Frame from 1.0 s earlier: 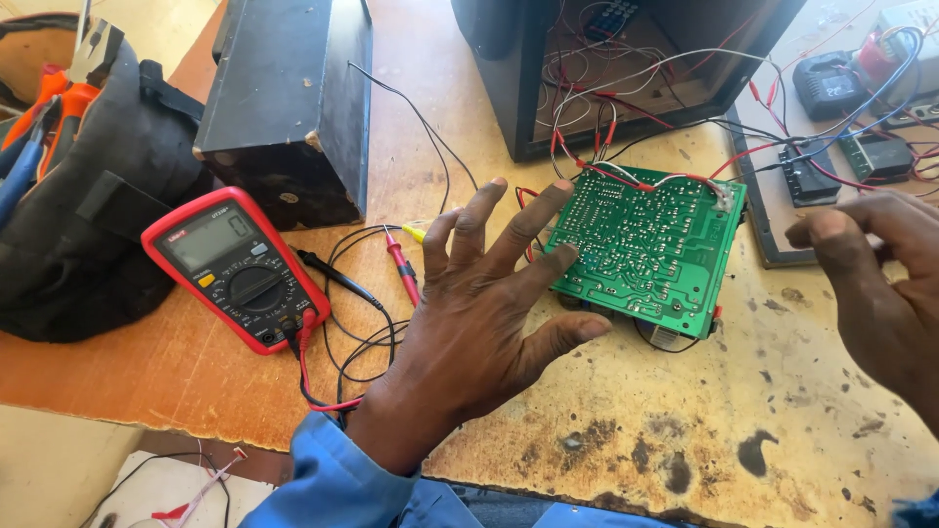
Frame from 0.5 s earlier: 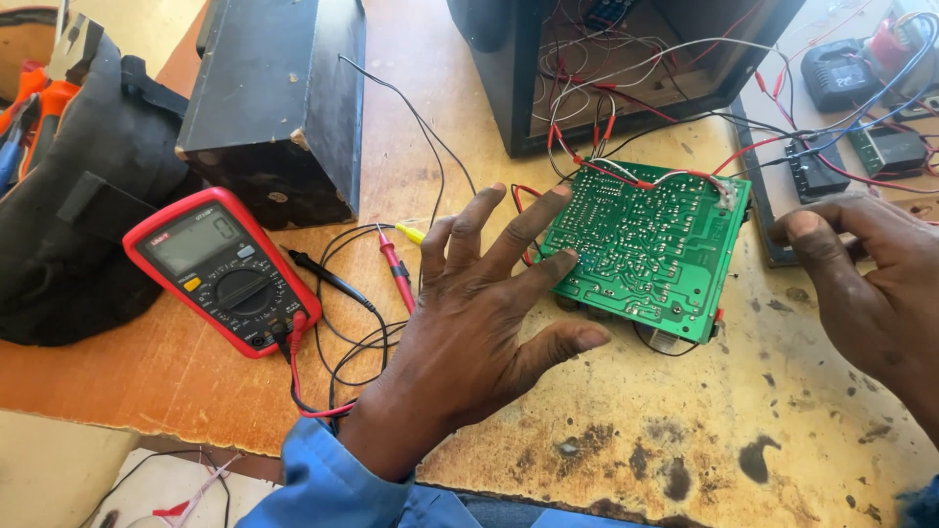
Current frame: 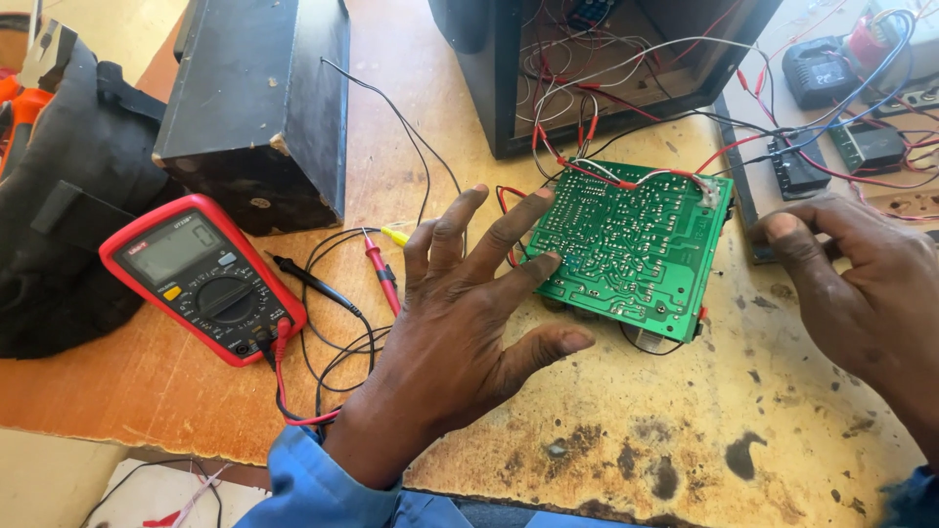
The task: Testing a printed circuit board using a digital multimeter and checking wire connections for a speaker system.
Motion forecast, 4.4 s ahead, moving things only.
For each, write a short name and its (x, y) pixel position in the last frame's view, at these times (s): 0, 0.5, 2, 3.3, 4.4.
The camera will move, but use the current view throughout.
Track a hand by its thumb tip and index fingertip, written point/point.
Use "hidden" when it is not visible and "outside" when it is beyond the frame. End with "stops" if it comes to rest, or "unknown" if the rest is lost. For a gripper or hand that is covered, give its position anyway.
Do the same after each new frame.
left hand: (585, 349)/(558, 272) (585, 351)/(559, 272) (590, 353)/(561, 264) (591, 357)/(560, 270) outside
right hand: (776, 220)/(762, 225) (769, 226)/(757, 232) (765, 227)/(736, 177) (767, 236)/(739, 179) outside

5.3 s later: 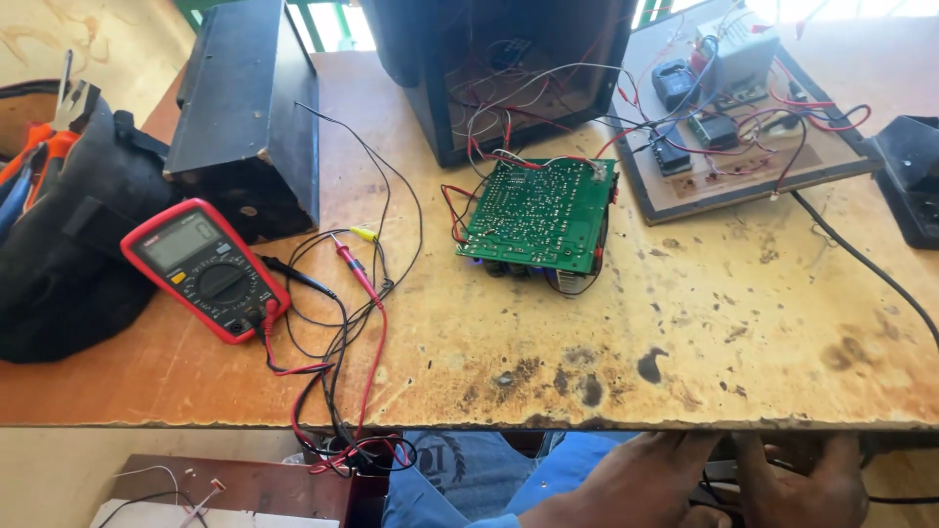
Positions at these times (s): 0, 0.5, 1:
left hand: (718, 517)/(725, 412) (737, 512)/(750, 454) (600, 451)/(632, 413)

